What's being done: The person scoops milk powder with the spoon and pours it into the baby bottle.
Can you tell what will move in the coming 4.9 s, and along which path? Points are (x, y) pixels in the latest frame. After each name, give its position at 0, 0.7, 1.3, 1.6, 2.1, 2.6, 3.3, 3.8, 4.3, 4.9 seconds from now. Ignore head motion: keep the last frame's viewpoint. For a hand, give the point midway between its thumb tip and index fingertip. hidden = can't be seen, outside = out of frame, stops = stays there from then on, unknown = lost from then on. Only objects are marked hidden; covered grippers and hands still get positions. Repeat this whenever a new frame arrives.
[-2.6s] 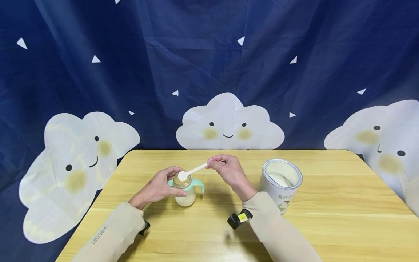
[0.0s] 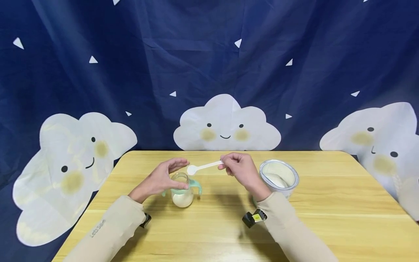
white plastic measuring spoon: (204, 167) (218, 161) (233, 158) (240, 157) (250, 156) (258, 157) (272, 160) (282, 161) (285, 169) (282, 170)
left hand: (186, 173) (194, 168) (202, 168) (207, 168) (214, 168) (222, 168) (233, 169) (241, 171) (249, 174) (264, 177)
right hand: (220, 161) (235, 155) (250, 152) (257, 152) (268, 153) (277, 155) (291, 156) (302, 159) (303, 161) (295, 165)

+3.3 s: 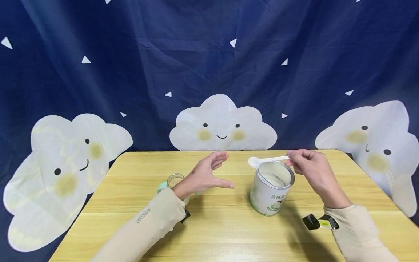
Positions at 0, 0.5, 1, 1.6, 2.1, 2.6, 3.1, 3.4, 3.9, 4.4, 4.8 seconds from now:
white plastic measuring spoon: (268, 159) (278, 161) (281, 169) (278, 170) (273, 171) (276, 172) (284, 175) (282, 178) (281, 170) stops
left hand: (229, 169) (237, 172) (246, 175) (261, 177) (268, 177) stops
right hand: (287, 156) (298, 159) (299, 160) (291, 164) (280, 165) (279, 166) (284, 172) (283, 171) (295, 160) stops

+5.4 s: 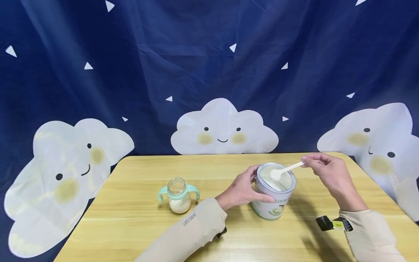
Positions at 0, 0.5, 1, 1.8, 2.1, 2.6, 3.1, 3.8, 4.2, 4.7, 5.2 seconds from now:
white plastic measuring spoon: (287, 169) (286, 164) (283, 163) (271, 164) (266, 163) (259, 163) (250, 162) (239, 160) (234, 160) (228, 160) (218, 162)
left hand: (268, 182) (260, 177) (253, 175) (242, 174) (236, 172) (228, 170) (220, 170) (212, 170) (206, 169) (196, 169) (187, 170)
right hand: (302, 159) (302, 153) (299, 152) (286, 153) (280, 152) (273, 153) (264, 152) (254, 150) (249, 149) (241, 150) (232, 152)

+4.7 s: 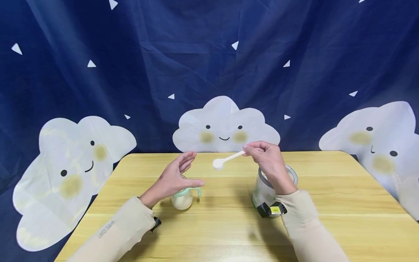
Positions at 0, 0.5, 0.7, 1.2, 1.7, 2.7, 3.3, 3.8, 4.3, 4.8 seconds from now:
white plastic measuring spoon: (229, 158) (220, 160) (216, 160) (208, 163) (199, 164) (189, 174) (189, 179) (188, 178) (188, 177) (191, 176)
left hand: (197, 167) (189, 168) (187, 169) (185, 175) (183, 183) stops
right hand: (243, 148) (234, 150) (230, 150) (222, 152) (213, 156) (201, 166) (198, 170) (199, 172) (201, 173) (204, 168)

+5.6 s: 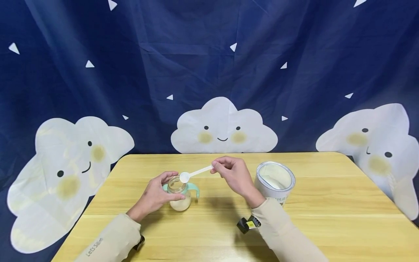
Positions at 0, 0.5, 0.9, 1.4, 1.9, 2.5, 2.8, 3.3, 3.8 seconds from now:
white plastic measuring spoon: (197, 172) (203, 169) (208, 168) (215, 166) (221, 164) (228, 162) (232, 162) (236, 162) (243, 161)
right hand: (211, 165) (219, 162) (224, 161) (232, 159) (238, 157) (245, 156) (249, 156) (253, 156) (261, 155)

